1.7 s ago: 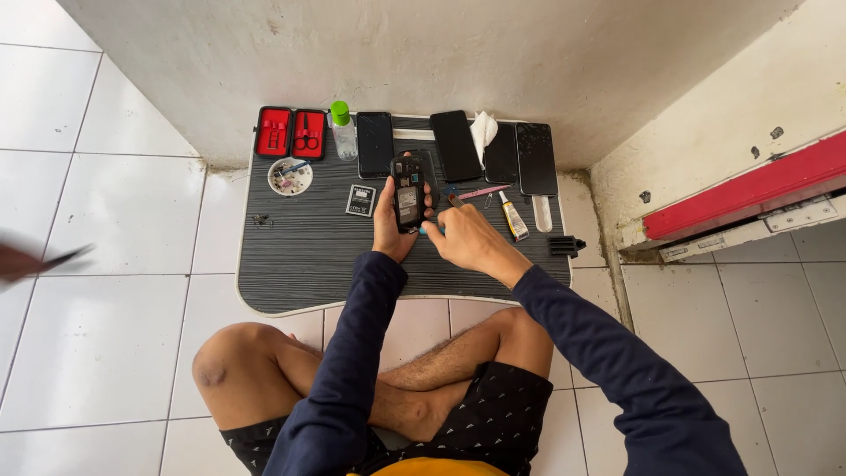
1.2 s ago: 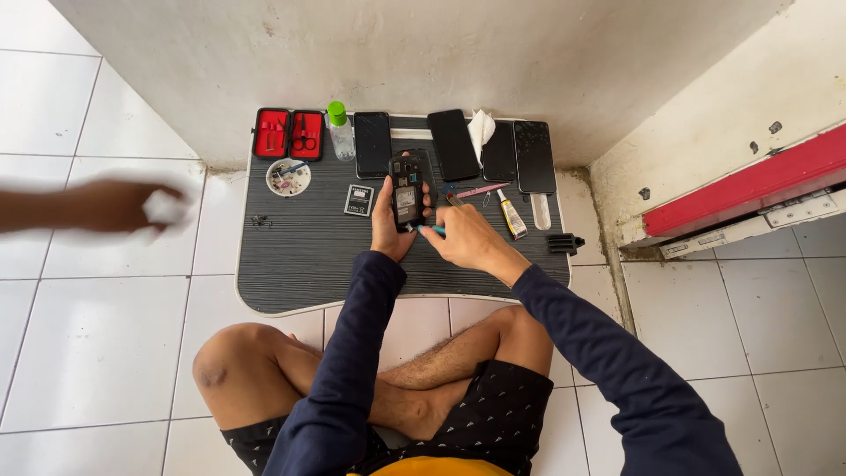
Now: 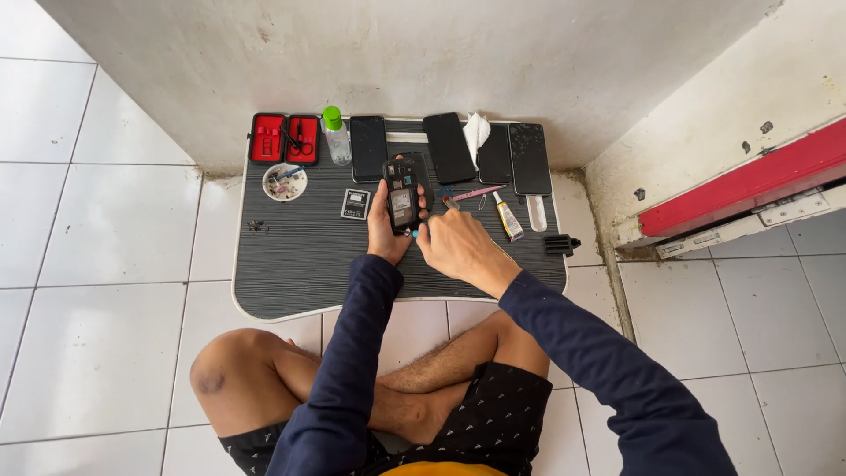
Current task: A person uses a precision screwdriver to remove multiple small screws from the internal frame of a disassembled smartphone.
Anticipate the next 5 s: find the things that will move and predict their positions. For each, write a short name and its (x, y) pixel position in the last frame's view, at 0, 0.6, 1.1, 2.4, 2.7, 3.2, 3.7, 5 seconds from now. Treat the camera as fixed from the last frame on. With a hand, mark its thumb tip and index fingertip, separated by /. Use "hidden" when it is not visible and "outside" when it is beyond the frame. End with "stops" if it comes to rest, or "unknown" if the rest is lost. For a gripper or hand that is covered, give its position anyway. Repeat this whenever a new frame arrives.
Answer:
right hand: (423, 228)/(440, 240) (414, 238)/(425, 224) (419, 225)/(431, 230) (416, 234)/(422, 225) (421, 237)/(421, 224) (425, 232)/(434, 238) (422, 240)/(432, 239) (420, 243)/(417, 248)

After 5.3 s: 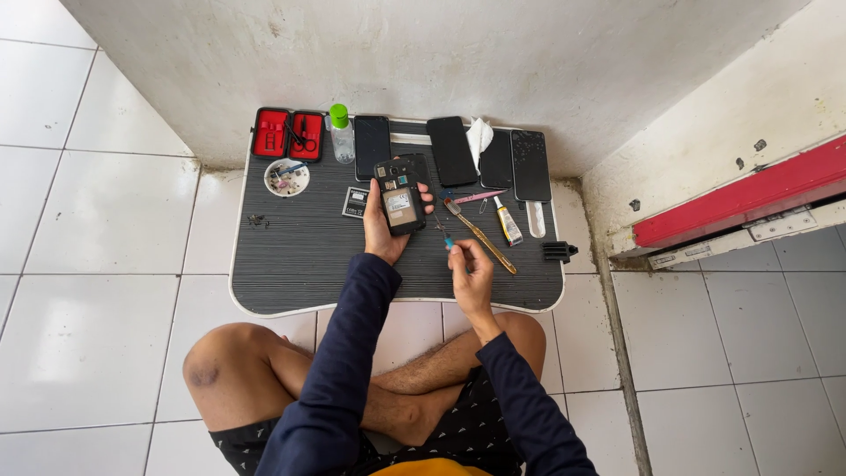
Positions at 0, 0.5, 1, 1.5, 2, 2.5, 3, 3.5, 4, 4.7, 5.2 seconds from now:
black smartphone with exposed internal frame: (399, 196) (387, 199) (389, 198) (394, 200) (390, 199) (389, 201) (383, 199) stops
teal precision screwdriver: (452, 247) (440, 254) (440, 254) (439, 252) (429, 233) (423, 231) (425, 227) stops
left hand: (375, 178)/(416, 178) (362, 176)/(409, 182) (363, 176)/(410, 181) (372, 181)/(412, 182) (367, 180)/(406, 181) (368, 179)/(409, 188) (361, 179)/(403, 183) (355, 179)/(399, 182) stops
right hand: (453, 247)/(447, 250) (443, 257)/(442, 257) (439, 255)/(438, 255) (435, 253)/(438, 254) (430, 236)/(442, 247) (428, 236)/(429, 225) (433, 216)/(445, 238) (427, 225)/(436, 228) (417, 226)/(432, 222) (422, 228)/(431, 219) (429, 224)/(439, 228)

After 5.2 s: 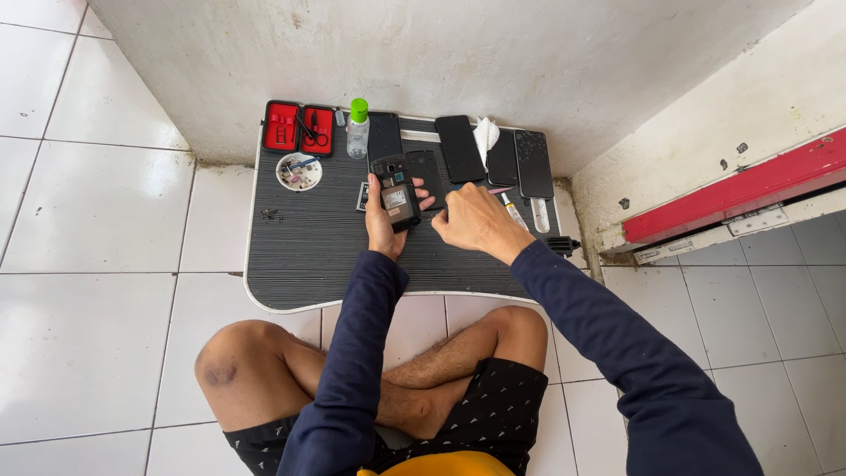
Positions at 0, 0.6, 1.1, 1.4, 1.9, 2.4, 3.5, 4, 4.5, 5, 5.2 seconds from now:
right hand: (447, 216)/(455, 220) (449, 216)/(455, 219) (438, 217)/(458, 224) (453, 229)/(440, 195) (437, 216)/(453, 216) (447, 224)/(446, 201) (447, 227)/(441, 194) (446, 222)/(450, 214) (445, 225)/(440, 197) (448, 224)/(445, 202) (451, 223)/(451, 209)

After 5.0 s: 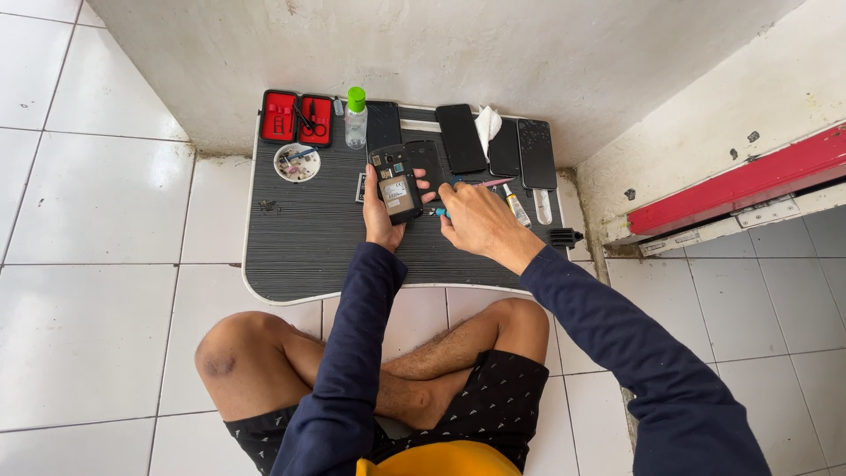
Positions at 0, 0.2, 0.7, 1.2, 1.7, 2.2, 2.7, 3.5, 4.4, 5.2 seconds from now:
black smartphone with exposed internal frame: (397, 184) (396, 184) (393, 184) (395, 183) (394, 182) (397, 182) (407, 189) (410, 195) (417, 197) (418, 198)
teal precision screwdriver: (442, 212) (444, 211) (444, 223) (442, 226) (444, 223) (449, 222) (455, 223) (444, 227) (442, 222) (447, 205)
left hand: (369, 165)/(412, 164) (367, 163)/(411, 164) (365, 164)/(409, 163) (368, 164)/(407, 162) (368, 163)/(408, 161) (372, 162)/(412, 162) (385, 167)/(425, 170) (391, 175)/(427, 176) (402, 176)/(433, 178) (408, 176)/(433, 184)
right hand: (448, 216)/(446, 194) (451, 215)/(451, 201) (445, 225)/(448, 225) (445, 226)/(443, 229) (452, 222)/(439, 231) (459, 221)/(442, 232) (463, 221)/(448, 229) (443, 227)/(443, 223) (441, 220)/(438, 220) (454, 197)/(450, 219)

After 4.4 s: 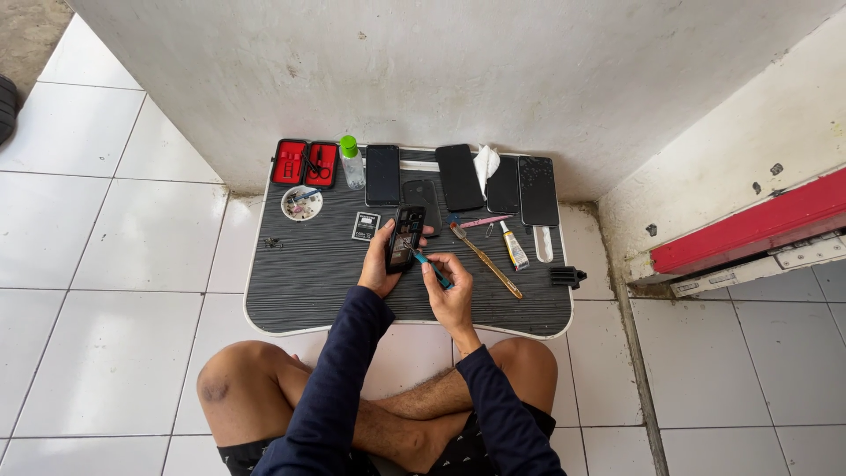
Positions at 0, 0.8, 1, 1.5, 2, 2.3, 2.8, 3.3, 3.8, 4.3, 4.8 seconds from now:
teal precision screwdriver: (428, 264) (430, 249) (429, 244) (426, 243) (429, 239) (428, 240) stops
right hand: (426, 262)/(425, 262) (436, 240)/(434, 262) (430, 239)/(437, 264) (420, 245)/(427, 247) (416, 232)/(436, 242) (428, 249)/(433, 235) (415, 241)/(438, 252) (422, 241)/(436, 246) (426, 245)/(436, 242) (415, 246)/(431, 234) (427, 236)/(437, 251)

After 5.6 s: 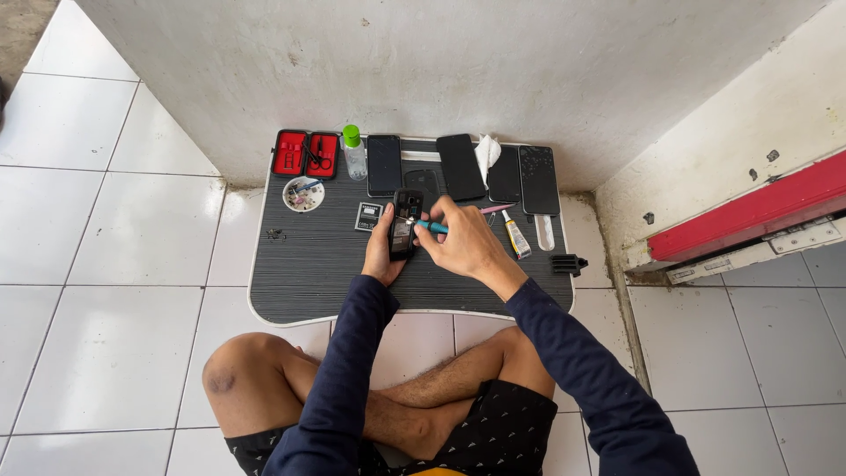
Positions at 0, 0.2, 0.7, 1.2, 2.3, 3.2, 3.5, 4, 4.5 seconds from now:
teal precision screwdriver: (430, 225) (430, 227) (427, 226) (428, 227) (416, 238) (419, 233) (441, 245) (451, 256) (450, 256)
right hand: (418, 229)/(431, 223) (426, 233)/(434, 226) (418, 229)/(434, 229) (426, 233)/(435, 228) (414, 235)/(412, 233) (423, 236)/(410, 239) (447, 243)/(431, 246) (451, 258)/(453, 253) (451, 256)/(450, 253)

